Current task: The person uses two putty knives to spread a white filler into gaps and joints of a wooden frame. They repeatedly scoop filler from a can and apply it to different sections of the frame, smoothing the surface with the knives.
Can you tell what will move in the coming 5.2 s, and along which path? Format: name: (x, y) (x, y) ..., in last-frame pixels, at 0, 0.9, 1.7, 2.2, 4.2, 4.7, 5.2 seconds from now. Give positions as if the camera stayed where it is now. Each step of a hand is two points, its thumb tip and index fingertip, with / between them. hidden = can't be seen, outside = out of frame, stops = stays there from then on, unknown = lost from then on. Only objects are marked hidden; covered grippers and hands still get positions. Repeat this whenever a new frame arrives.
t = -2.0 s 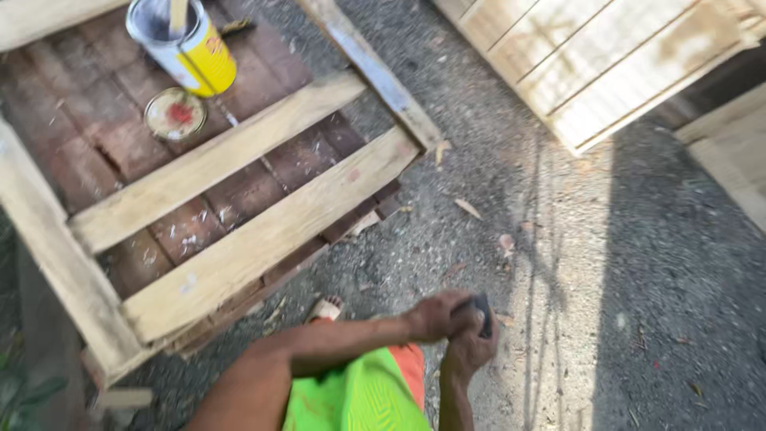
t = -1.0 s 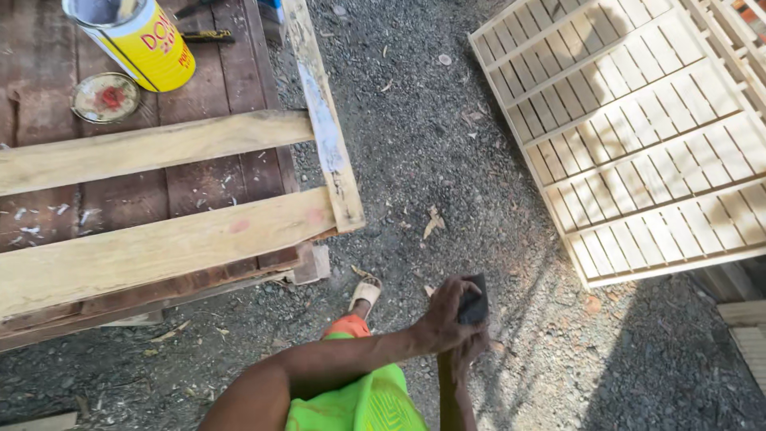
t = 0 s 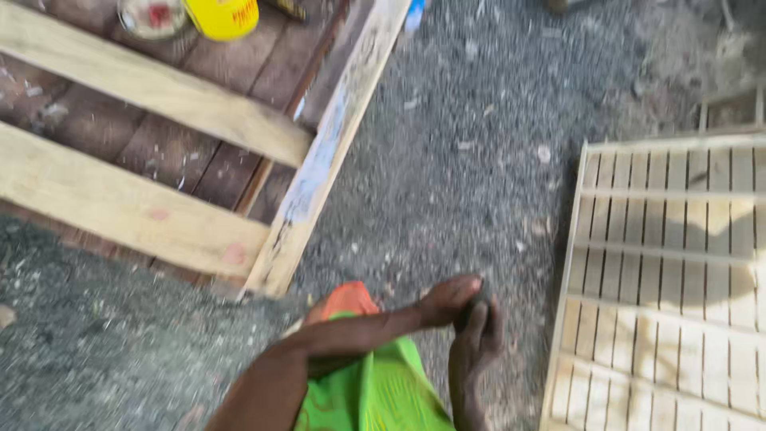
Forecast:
dark steel putty knife with filler blob: (470, 308) (476, 107) outside outside outside outside outside
plain steel putty knife: (481, 316) (487, 104) outside outside outside outside outside
left hand: (481, 287)/(490, 275) (473, 105)/(476, 107) outside outside outside outside outside
right hand: (490, 307)/(492, 291) (487, 101)/(484, 97) outside outside outside unknown

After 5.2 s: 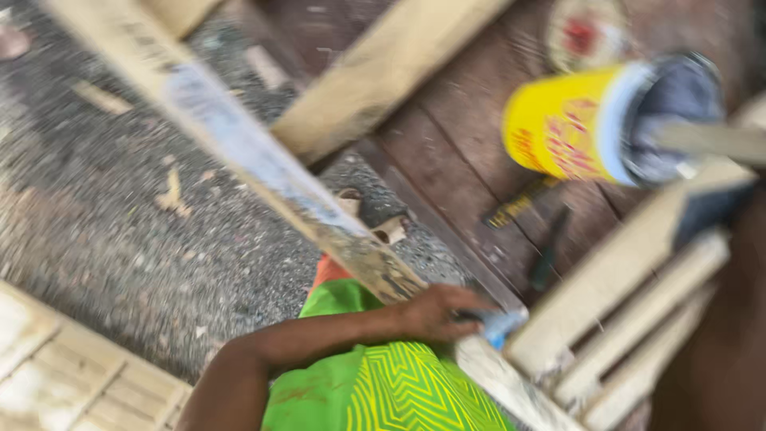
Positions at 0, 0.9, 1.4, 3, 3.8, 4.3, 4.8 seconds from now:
dark steel putty knife with filler blob: (499, 324) (619, 117) (649, 132) (660, 183) (552, 223) (451, 232) (413, 195)
plain steel putty knife: (711, 212) outside outside hidden (716, 227) (633, 170) (609, 177)
wooden stirring stick: (712, 141) outside outside hidden outside (752, 106) (711, 112)
left hand: (477, 331)/(495, 312) (617, 88)/(617, 84) (633, 77)/(650, 88) (634, 137)/(648, 151) (532, 179)/(555, 185) (443, 193)/(462, 200) (418, 161)/(433, 168)
right hand: (757, 146)/(753, 149) outside outside unknown

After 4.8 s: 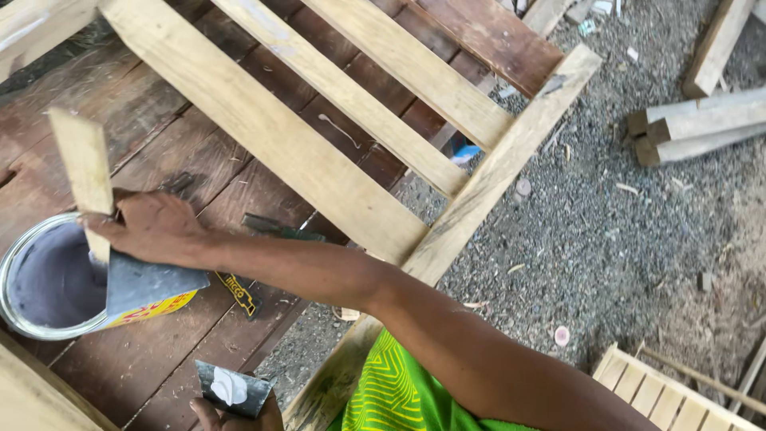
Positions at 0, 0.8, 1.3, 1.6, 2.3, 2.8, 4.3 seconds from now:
dark steel putty knife with filler blob: (233, 389) (258, 378) (239, 381) (219, 388) (76, 339) (56, 304) (219, 386)
plain steel putty knife: (150, 281) (164, 271) (155, 275) (135, 233) outside (29, 169) (265, 142)
wooden stirring stick: (86, 180) (107, 185) (28, 236) (34, 180) outside outside outside
left hand: (191, 405)/(207, 375) (213, 396)/(225, 376) (202, 412)/(212, 385) (185, 427)/(198, 393) (34, 376)/(54, 341) (4, 347)/(18, 310) (186, 419)/(197, 396)
right hand: (83, 224)/(96, 208) (90, 220)/(120, 215) (43, 272)/(52, 262) (48, 195)/(77, 197) outside outside (229, 82)/(239, 133)

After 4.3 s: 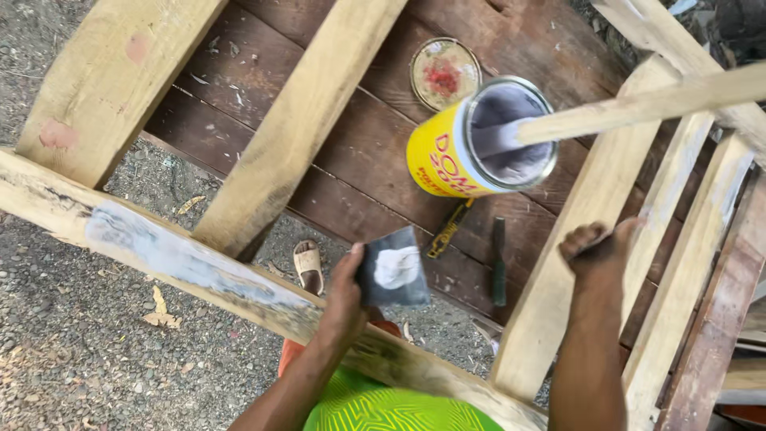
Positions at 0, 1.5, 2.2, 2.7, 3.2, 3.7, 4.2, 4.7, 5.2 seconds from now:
dark steel putty knife with filler blob: (394, 268) (300, 188) (302, 238) (348, 246) (362, 252) (358, 293) (339, 272) (345, 286) (346, 288)
plain steel putty knife: (591, 247) (475, 174) (465, 196) (479, 280) (494, 255) (458, 252) (514, 263) (498, 207) (498, 194)
round can lid with red smear: (445, 74) (445, 74) (484, 145) (496, 171) stops
left hand: (355, 240)/(375, 245) (281, 145)/(323, 141) (295, 195)/(320, 177) (328, 206)/(354, 213) (339, 226)/(356, 233) (335, 254)/(357, 266) (314, 232)/(345, 247) (322, 245)/(348, 259) (318, 248)/(347, 261)
right hand: (651, 218)/(600, 226) (507, 134)/(511, 131) (487, 165)/(491, 171) (527, 253)/(497, 263) (502, 249)/(510, 243) (446, 264)/(443, 250) (511, 248)/(519, 252) (496, 194)/(506, 189) (494, 183)/(499, 181)

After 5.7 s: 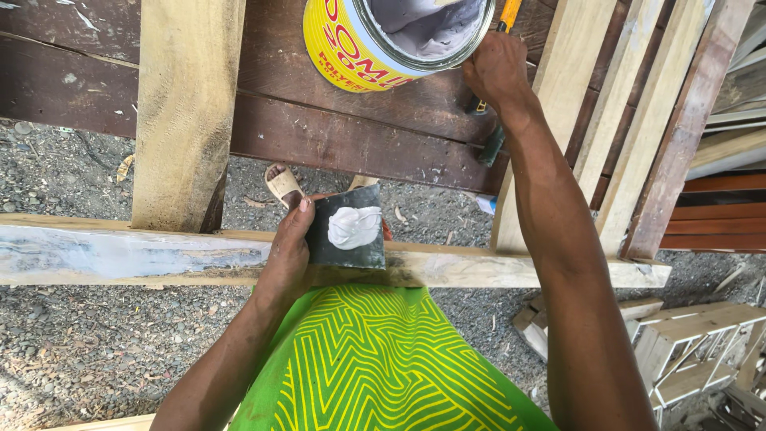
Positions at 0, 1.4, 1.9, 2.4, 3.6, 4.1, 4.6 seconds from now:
dark steel putty knife with filler blob: (348, 229) (398, 125) (401, 116) (425, 103) (420, 94) (412, 106) (398, 132)
plain steel putty knife: hidden (471, 71) (463, 72) (482, 103) (463, 74) (488, 118) (456, 123)
left hand: (304, 200)/(339, 199) (378, 111)/(387, 107) (380, 101)/(385, 98) (397, 83)/(408, 80) (394, 80)/(400, 67) (387, 99)/(396, 84) (371, 127)/(378, 117)
right hand: (471, 47)/(472, 53) (472, 45)/(473, 33) (458, 37)/(461, 30) (484, 97)/(482, 82) (465, 60)/(463, 57) (490, 113)/(485, 102) (455, 127)/(455, 113)

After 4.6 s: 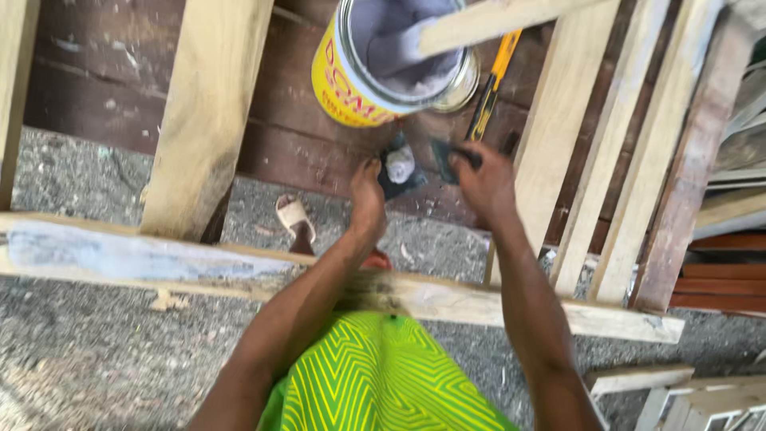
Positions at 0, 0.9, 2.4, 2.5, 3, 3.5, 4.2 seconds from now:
dark steel putty knife with filler blob: (400, 166) (405, 159) (427, 138) (427, 136) (432, 159) (462, 203) (578, 337)
plain steel putty knife: (452, 159) (442, 146) (456, 115) (467, 127) (476, 183) (494, 231) (626, 381)
left hand: (375, 161)/(382, 152) (379, 155)/(384, 145) (403, 128)/(407, 116) (404, 129)/(409, 118) (408, 154)/(416, 143) (439, 196)/(450, 190) (562, 322)/(574, 317)
right hand: (451, 163)/(452, 150) (445, 142)/(444, 132) (455, 113)/(452, 103) (470, 128)/(461, 116) (469, 182)/(467, 164) (493, 255)/(488, 236) (615, 402)/(616, 384)

